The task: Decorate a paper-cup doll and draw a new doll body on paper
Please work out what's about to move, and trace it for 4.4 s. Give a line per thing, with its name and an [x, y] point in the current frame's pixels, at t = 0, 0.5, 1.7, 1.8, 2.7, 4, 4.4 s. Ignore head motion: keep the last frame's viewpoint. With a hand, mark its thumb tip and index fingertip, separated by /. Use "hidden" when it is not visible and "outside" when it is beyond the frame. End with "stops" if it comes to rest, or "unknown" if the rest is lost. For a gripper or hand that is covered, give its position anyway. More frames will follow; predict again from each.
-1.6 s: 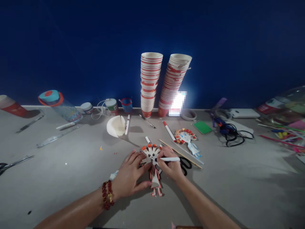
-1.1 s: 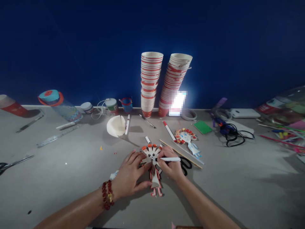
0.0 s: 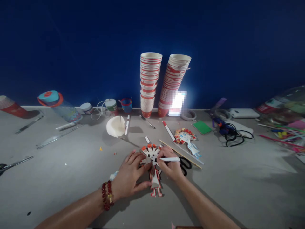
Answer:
right hand: [159, 158]/[160, 162] [159, 159]/[160, 162] [160, 157]/[161, 161] [160, 157]/[161, 161] [162, 154]/[161, 158] [157, 153]/[157, 155] [157, 153]/[156, 155]

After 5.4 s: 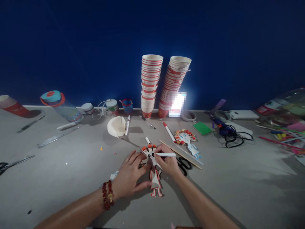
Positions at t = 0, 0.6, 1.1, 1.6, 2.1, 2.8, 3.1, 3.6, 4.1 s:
white marker with black tip: [165, 155] [165, 154] [165, 155] [166, 154] [165, 154] [170, 153] stops

